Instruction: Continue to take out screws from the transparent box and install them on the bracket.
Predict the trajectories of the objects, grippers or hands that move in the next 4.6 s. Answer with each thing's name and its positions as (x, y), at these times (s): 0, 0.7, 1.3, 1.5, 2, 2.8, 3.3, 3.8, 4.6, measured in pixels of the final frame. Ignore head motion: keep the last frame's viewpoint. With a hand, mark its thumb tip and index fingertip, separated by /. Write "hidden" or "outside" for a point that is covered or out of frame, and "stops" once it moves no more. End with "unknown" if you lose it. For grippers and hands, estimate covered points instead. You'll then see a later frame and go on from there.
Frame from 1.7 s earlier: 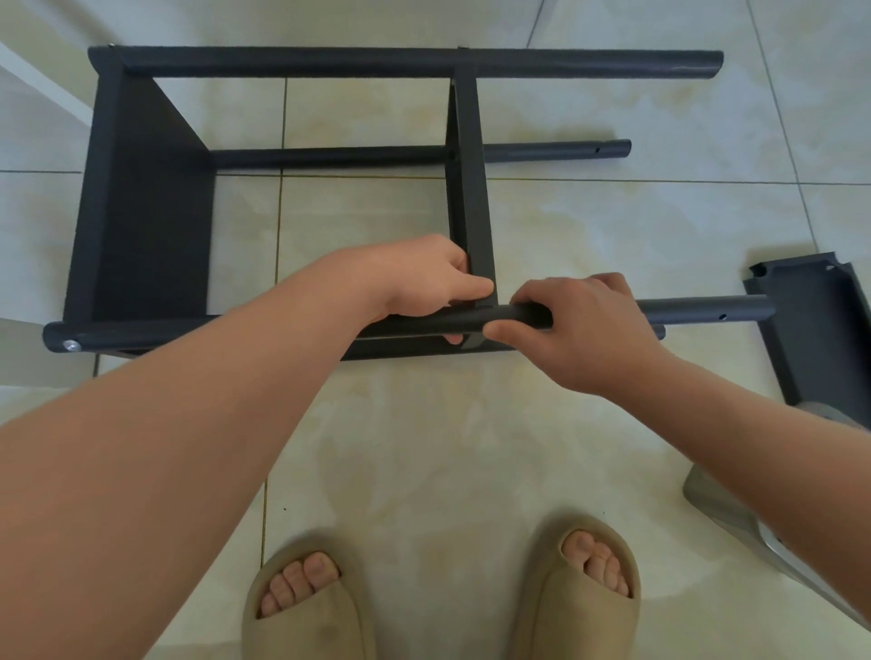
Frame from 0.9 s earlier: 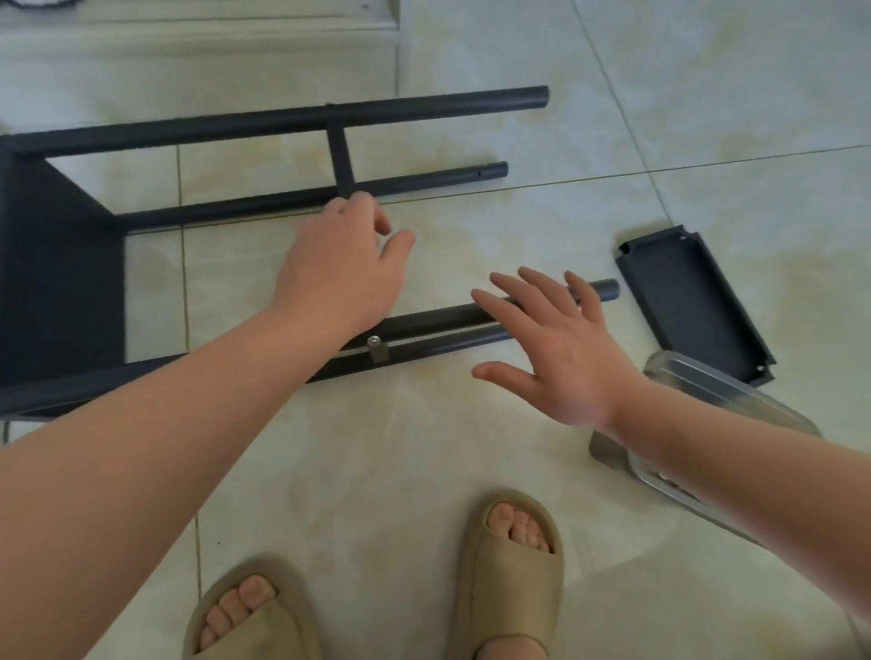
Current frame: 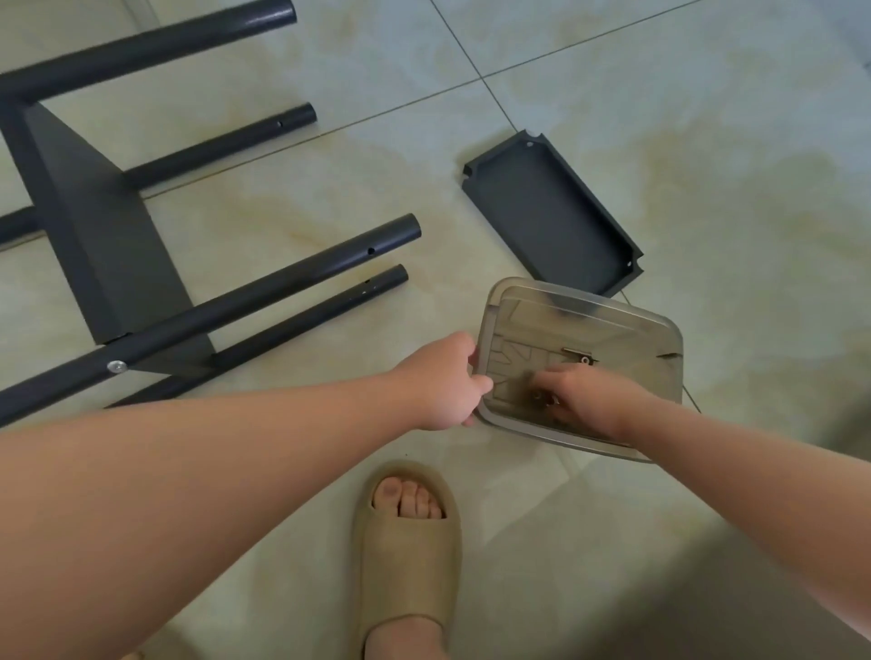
black metal shelf bracket: (98, 231) (98, 231) (98, 231) (98, 231) (103, 227) (102, 227) (114, 247) (155, 271) (153, 270)
small silver nut: hidden (521, 323) (86, 301) hidden hidden hidden hidden hidden hidden
left hand: (488, 376)/(481, 360) (426, 292)/(429, 327) (105, 273)/(122, 277) outside/(0, 259) (93, 344)/(122, 343) (92, 347)/(111, 346) (99, 372)/(118, 376) (132, 399)/(153, 404) (144, 382)/(156, 388)
right hand: (548, 405)/(529, 383) (519, 335)/(516, 325) (121, 248)/(109, 227) (118, 332)/(139, 292) (114, 374)/(162, 357) (100, 363)/(141, 348) (124, 389)/(180, 365) (162, 430)/(194, 369) (145, 423)/(104, 319)

